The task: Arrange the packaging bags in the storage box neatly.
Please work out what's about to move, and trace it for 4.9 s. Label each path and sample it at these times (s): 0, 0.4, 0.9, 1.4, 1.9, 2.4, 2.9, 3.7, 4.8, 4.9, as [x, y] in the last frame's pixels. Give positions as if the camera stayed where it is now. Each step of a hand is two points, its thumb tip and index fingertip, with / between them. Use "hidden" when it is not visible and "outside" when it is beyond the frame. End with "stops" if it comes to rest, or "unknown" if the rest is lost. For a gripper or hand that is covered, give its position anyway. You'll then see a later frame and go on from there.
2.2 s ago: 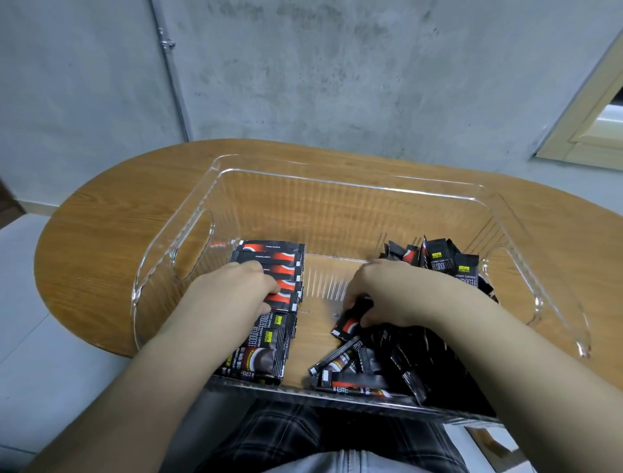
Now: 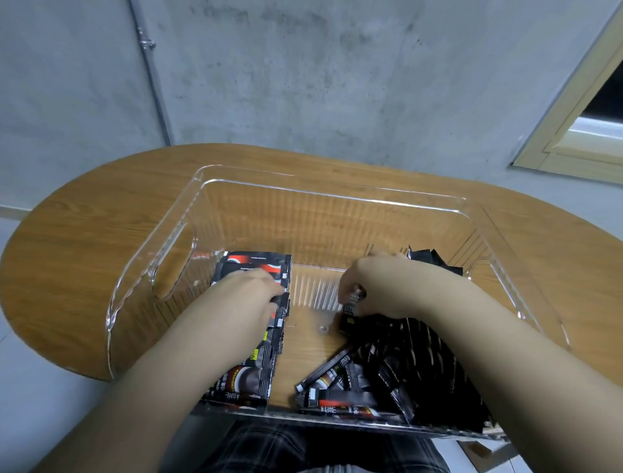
black coffee sachet with yellow label: [329, 376] [329, 376] [329, 376] [329, 376] [329, 376] hidden hidden [330, 376] [334, 340] [337, 334]
black and red coffee sachet: [322, 370] [322, 370] [322, 370] [322, 370] [322, 370] [324, 366] hidden hidden [333, 312] [333, 307]
pile of black coffee sachets: [417, 351] [424, 348] [422, 349] [422, 350] [429, 349] [417, 339] stops
left hand: [276, 293]/[287, 285] [355, 300]/[348, 279] [344, 288]/[344, 290] [369, 258]/[374, 267] [374, 291]/[367, 283] [335, 367]/[327, 340] [341, 364]/[330, 347] [338, 361]/[331, 366] [325, 326]/[322, 334] [329, 323]/[327, 335]
right hand: [352, 304]/[334, 298] [410, 268]/[379, 258] [417, 271]/[387, 253] [417, 266]/[396, 254] [432, 259]/[394, 234] [401, 274]/[370, 270] [399, 275]/[369, 273] [377, 326]/[341, 336] [342, 322]/[343, 284] [348, 315]/[347, 289]

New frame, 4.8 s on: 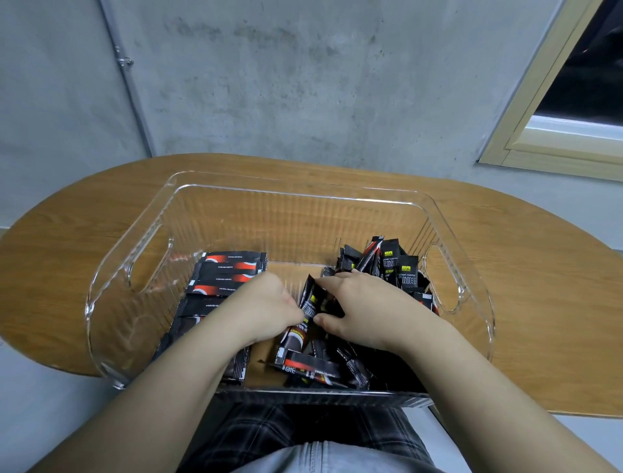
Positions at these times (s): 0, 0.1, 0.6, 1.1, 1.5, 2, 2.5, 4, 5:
black coffee sachet with yellow label: [301, 324] [304, 319] [299, 299] [271, 262] [248, 265] [240, 262] [234, 261] [229, 263] [229, 263]
black and red coffee sachet: [303, 300] [303, 296] [272, 269] [244, 244] [245, 250] [231, 251] stops
black and red coffee sachet: [310, 364] [310, 364] [310, 364] [310, 364] [310, 364] [310, 364] [310, 364] [310, 381] [271, 269]
left hand: [296, 314]/[292, 321] [299, 311]/[297, 321] [300, 296]/[295, 304] [218, 231]/[240, 237] [216, 247]/[231, 242] [218, 282]/[247, 251] [214, 288]/[245, 245] [316, 376]/[324, 376] [268, 269]/[272, 256]
right hand: [309, 308]/[312, 275] [315, 301]/[315, 279] [317, 266]/[307, 251] [307, 248]/[296, 243] [277, 255]/[274, 259] [277, 255]/[265, 252] [277, 259]/[256, 252] [327, 304]/[315, 307] [284, 267]/[286, 278]

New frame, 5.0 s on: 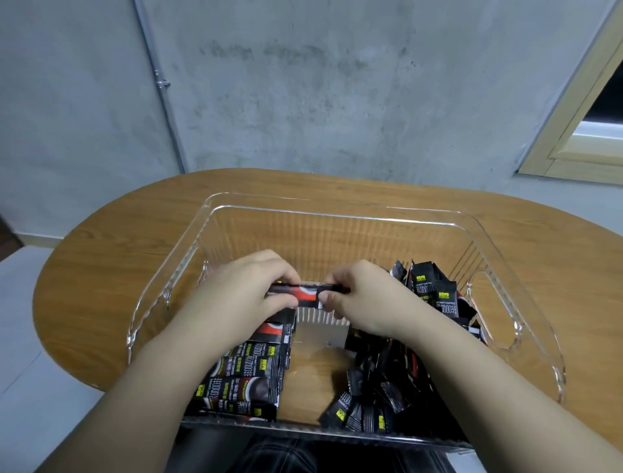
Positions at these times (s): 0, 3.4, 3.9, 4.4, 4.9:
black and red coffee sachet: [305, 295] hidden [243, 315] stops
black coffee sachet with yellow label: hidden hidden [359, 304] [341, 292] [340, 291]
left hand: [302, 294]/[306, 280] [293, 304]/[300, 294] [355, 322]/[346, 314] [328, 287]/[337, 280] [314, 281]/[329, 288]
right hand: [318, 292]/[320, 303] [354, 286]/[344, 287] [400, 280]/[380, 284] [400, 278]/[381, 279] [409, 277]/[388, 271]

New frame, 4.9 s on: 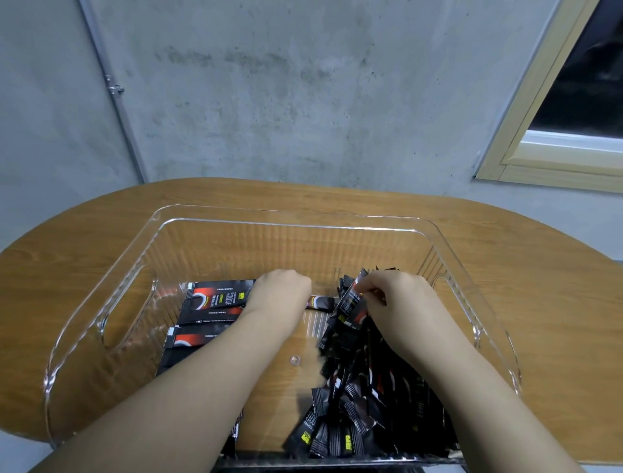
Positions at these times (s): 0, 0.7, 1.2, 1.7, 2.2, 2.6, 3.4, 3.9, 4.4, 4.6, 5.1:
black coffee sachet with yellow label: [349, 300] [349, 299] [351, 295] [308, 305] [312, 315] [311, 318] [313, 317] [310, 317] [319, 317] stops
black coffee sachet with yellow label: hidden hidden hidden hidden hidden hidden hidden hidden hidden [328, 361] [311, 356]
pile of black coffee sachets: [385, 375] [385, 375] [385, 375] [385, 375] [385, 375] [393, 377] [399, 372] stops
left hand: [279, 294]/[293, 301] [287, 291]/[290, 298] [347, 308]/[343, 298] [276, 298]/[289, 300] [306, 325]/[309, 304] [289, 312]/[309, 306] [312, 309]/[310, 304] [311, 309]/[311, 305] [332, 365]/[331, 355] [334, 371]/[332, 356] [305, 357]/[309, 344]
right hand: [373, 286]/[353, 280] [382, 294]/[356, 291] [390, 290]/[364, 274] [386, 285]/[365, 267] [365, 300]/[342, 299] [358, 312]/[338, 318] [318, 381]/[312, 338] [330, 382]/[327, 338] [330, 391]/[328, 340] [331, 395]/[330, 338] [334, 397]/[331, 338]

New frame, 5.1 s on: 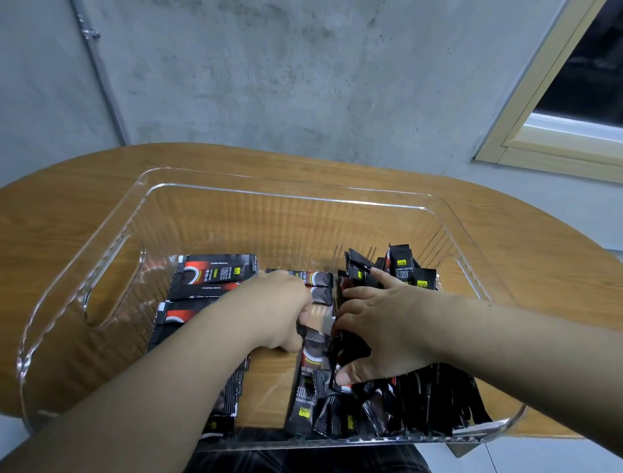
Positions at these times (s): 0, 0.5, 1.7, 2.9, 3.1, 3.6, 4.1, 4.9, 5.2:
black coffee sachet with yellow label: [311, 333] [311, 330] [321, 311] [311, 309] hidden hidden hidden [300, 308] [300, 308]
black coffee sachet with yellow label: [307, 385] [307, 385] [306, 378] [308, 327] [321, 320] [323, 318] [318, 323] stops
left hand: [304, 334]/[308, 320] [302, 330]/[300, 317] [307, 364]/[330, 349] [324, 319]/[324, 274] [327, 320]/[335, 275] [326, 316]/[329, 273] [322, 302]/[337, 258] [361, 385]/[343, 362] [341, 370]/[334, 373]
right hand: [336, 375]/[331, 315] [335, 377]/[321, 312] [335, 377]/[332, 320] [337, 376]/[332, 315] [336, 376]/[332, 317] [336, 376]/[334, 317] [337, 377]/[332, 315] [343, 375]/[337, 319] [344, 370]/[330, 331]

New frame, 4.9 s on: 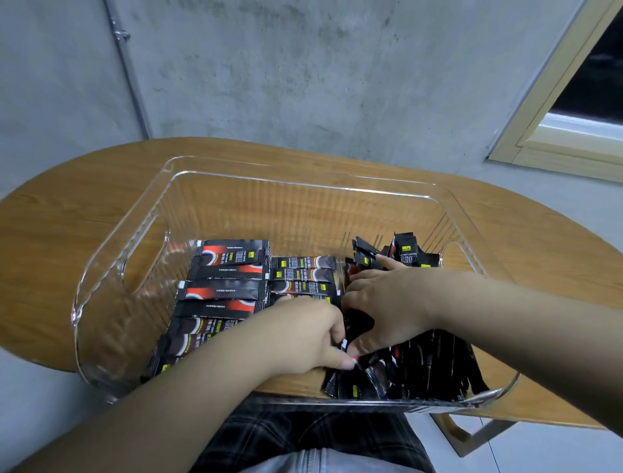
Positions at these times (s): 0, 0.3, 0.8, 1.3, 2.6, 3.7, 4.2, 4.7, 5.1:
black and red coffee sachet: [351, 357] [348, 360] [321, 331] [321, 323] [315, 343] [305, 338] [281, 356] [293, 346] [295, 317]
pile of black coffee sachets: [407, 324] [408, 323] [408, 323] [413, 324] [411, 324] [406, 324] [388, 307] stops
left hand: [360, 360]/[344, 340] [342, 346]/[335, 349] [286, 296]/[286, 307] [288, 301]/[309, 292] [322, 345]/[314, 315] [307, 328]/[323, 289] [285, 317]/[300, 279] [310, 349]/[313, 333] [301, 308]/[296, 311]
right hand: [343, 351]/[340, 303] [344, 347]/[334, 313] [348, 335]/[336, 302] [354, 336]/[344, 309] [353, 337]/[343, 310] [329, 319]/[341, 304] [301, 321]/[332, 286] [324, 305]/[331, 286] [330, 303]/[329, 290]

